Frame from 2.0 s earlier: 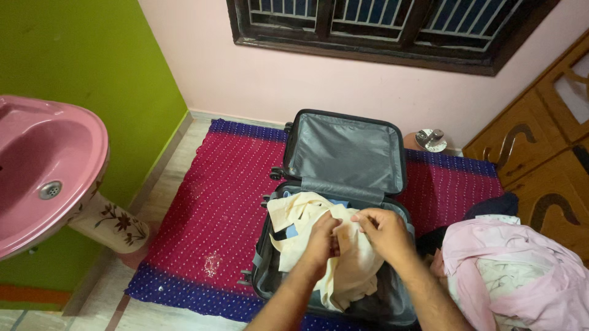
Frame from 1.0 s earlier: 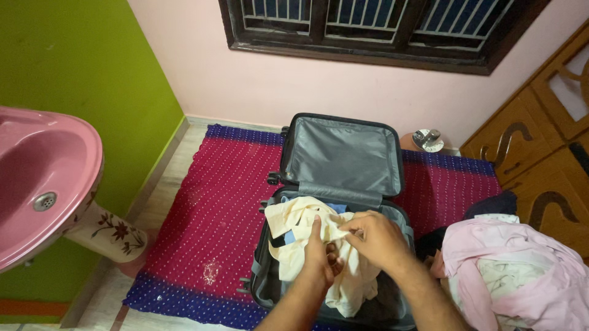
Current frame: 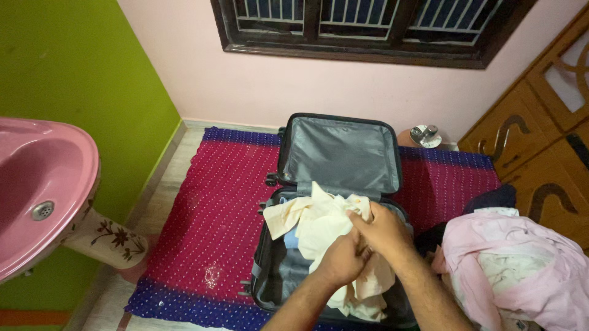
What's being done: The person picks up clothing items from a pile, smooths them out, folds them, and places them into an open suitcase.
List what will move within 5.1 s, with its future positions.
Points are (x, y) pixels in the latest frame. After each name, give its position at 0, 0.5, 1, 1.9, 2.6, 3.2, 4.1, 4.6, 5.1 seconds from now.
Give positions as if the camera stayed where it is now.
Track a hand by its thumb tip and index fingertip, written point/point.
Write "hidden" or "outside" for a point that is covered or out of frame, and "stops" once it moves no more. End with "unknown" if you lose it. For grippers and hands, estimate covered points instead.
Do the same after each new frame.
cream button-up shirt: (327, 239) (346, 248) (345, 253) (351, 254) (350, 244) (357, 234) (352, 220) (345, 227) (349, 236)
left hand: (371, 250)/(364, 225) (333, 224)/(331, 222) (330, 214)/(338, 225) (330, 210)/(332, 195) (325, 199)/(328, 196) (338, 195)/(325, 191) (324, 149)/(318, 176) (312, 158)/(315, 185) (338, 156)/(336, 179)
right hand: (352, 216)/(364, 219) (364, 218)/(365, 216) (360, 244)/(350, 237) (361, 205)/(355, 201) (387, 184)/(392, 179) (395, 166)/(394, 170) (388, 155)/(379, 161) (385, 164)/(389, 181) (361, 164)/(373, 160)

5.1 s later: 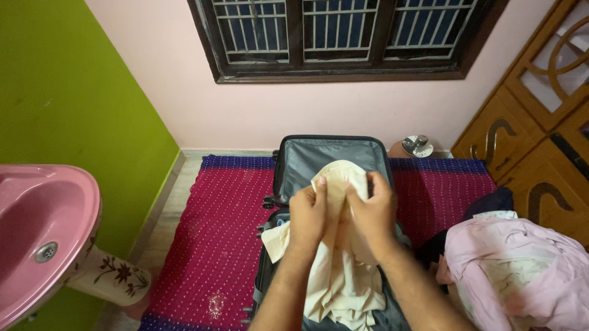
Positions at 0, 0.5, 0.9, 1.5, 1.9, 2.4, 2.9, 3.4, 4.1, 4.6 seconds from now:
cream button-up shirt: (341, 256) (333, 267) (341, 259) (351, 240) (354, 227) (349, 195) (363, 151) (353, 213) (345, 240) (356, 239)
left hand: (323, 178)/(325, 200) (324, 179)/(328, 193) (336, 189)/(332, 195) (345, 215)/(329, 205) (335, 217)/(331, 215) (322, 191)/(315, 193) (313, 165)/(309, 167) (318, 220)/(322, 217) (309, 246)/(311, 236) (319, 215)/(327, 223)
right hand: (346, 184)/(358, 179) (331, 199)/(328, 184) (343, 191)/(345, 162) (372, 160)/(372, 149) (409, 139)/(414, 130) (444, 115)/(447, 103) (482, 69)/(484, 60) (404, 156)/(404, 149) (405, 305)/(405, 270) (463, 304)/(421, 281)

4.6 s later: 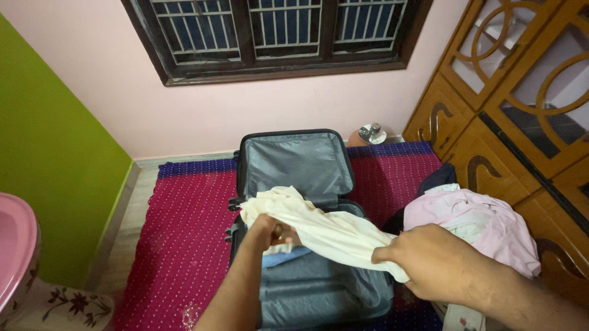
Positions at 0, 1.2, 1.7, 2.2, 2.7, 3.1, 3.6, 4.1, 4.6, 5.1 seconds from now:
cream button-up shirt: (318, 230) (331, 239) (352, 243) (353, 280) (372, 286) (384, 288) (368, 271) (364, 268) (364, 262) (358, 263)
left hand: (283, 211)/(291, 218) (244, 198)/(241, 185) (248, 196)/(245, 182) (238, 309)/(241, 303) (374, 280)/(377, 248) (396, 261)/(406, 255) (350, 260)/(346, 249) (313, 252)/(310, 247) (307, 268)/(301, 252) (313, 293)/(305, 297)
right hand: (413, 277)/(376, 262) (463, 267)/(430, 254) (481, 250)/(450, 235) (450, 277)/(422, 266) (454, 299)/(435, 290) (473, 302)/(452, 283) (465, 247)/(440, 233) (458, 271)/(445, 250) (456, 223)/(444, 203) (434, 223)/(425, 201)

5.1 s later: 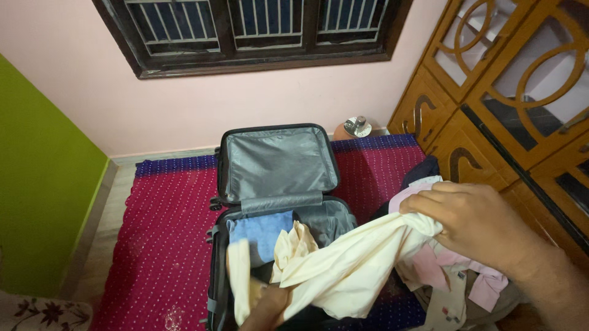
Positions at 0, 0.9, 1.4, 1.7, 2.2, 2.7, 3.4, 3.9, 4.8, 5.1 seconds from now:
cream button-up shirt: (339, 265) (332, 276) (324, 249) (305, 195) (283, 71) (285, 186) (286, 225) (293, 231) (288, 231) (287, 234)
left hand: (296, 294)/(287, 297) (268, 293)/(271, 291) (234, 227)/(240, 219) (233, 156)/(240, 153) (184, 29)/(188, 22) (214, 187)/(215, 184) (234, 258)/(228, 250) (241, 252)/(223, 262) (276, 261)/(273, 249) (275, 251)/(275, 246)
right hand: (412, 227)/(403, 204) (400, 225)/(390, 207) (406, 235)/(392, 195) (404, 168)/(401, 166) (415, 53)/(404, 40) (393, 226)/(385, 204) (406, 300)/(388, 293) (422, 313)/(403, 305) (407, 304)/(392, 305) (402, 304)/(394, 306)

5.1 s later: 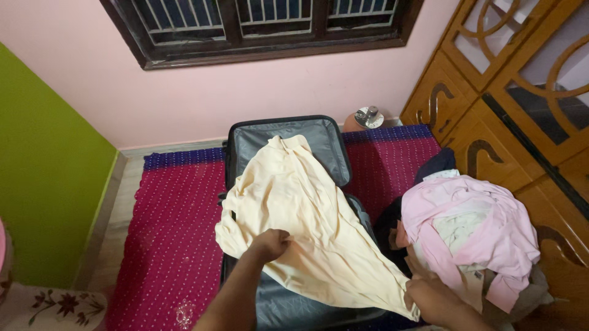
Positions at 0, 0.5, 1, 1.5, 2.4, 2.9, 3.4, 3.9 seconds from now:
cream button-up shirt: (299, 228) (293, 223) (304, 229) (312, 227) (302, 228) (292, 231) (301, 230) (297, 235)
left hand: (286, 246)/(287, 240) (309, 243)/(295, 229) (318, 195)/(322, 199) (320, 147)/(304, 140) (221, 142)/(228, 130) (181, 196)/(177, 198) (284, 260)/(269, 268) (301, 261)/(296, 265)
right hand: (417, 302)/(409, 304) (404, 299)/(394, 297) (403, 306)/(402, 305) (402, 304)/(400, 303) (402, 297)/(401, 291) (399, 297)/(398, 298) (402, 295)/(399, 295) (403, 314)/(399, 307)

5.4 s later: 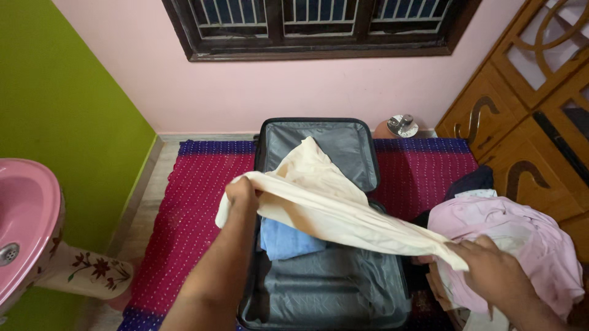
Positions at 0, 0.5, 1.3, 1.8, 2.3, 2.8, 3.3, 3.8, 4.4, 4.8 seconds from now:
cream button-up shirt: (322, 204) (322, 191) (320, 214) (334, 228) (331, 234) (329, 239) (330, 241) (331, 226) (331, 107) (306, 15)
left hand: (247, 175)/(249, 175) (229, 144)/(231, 144) (254, 191)/(253, 187) (306, 161)/(304, 167) (271, 205)/(267, 204) (238, 245)/(232, 244) (232, 239)/(228, 246) (246, 221)/(249, 225) (183, 92)/(190, 92) outside
right hand: (467, 271)/(447, 245) (432, 191)/(442, 190) (440, 285)/(427, 274) (447, 324)/(435, 309) (443, 328)/(433, 313) (437, 326)/(430, 315) (439, 329)/(426, 308) (443, 280)/(433, 273) (436, 56)/(437, 50) (423, 119)/(420, 110)

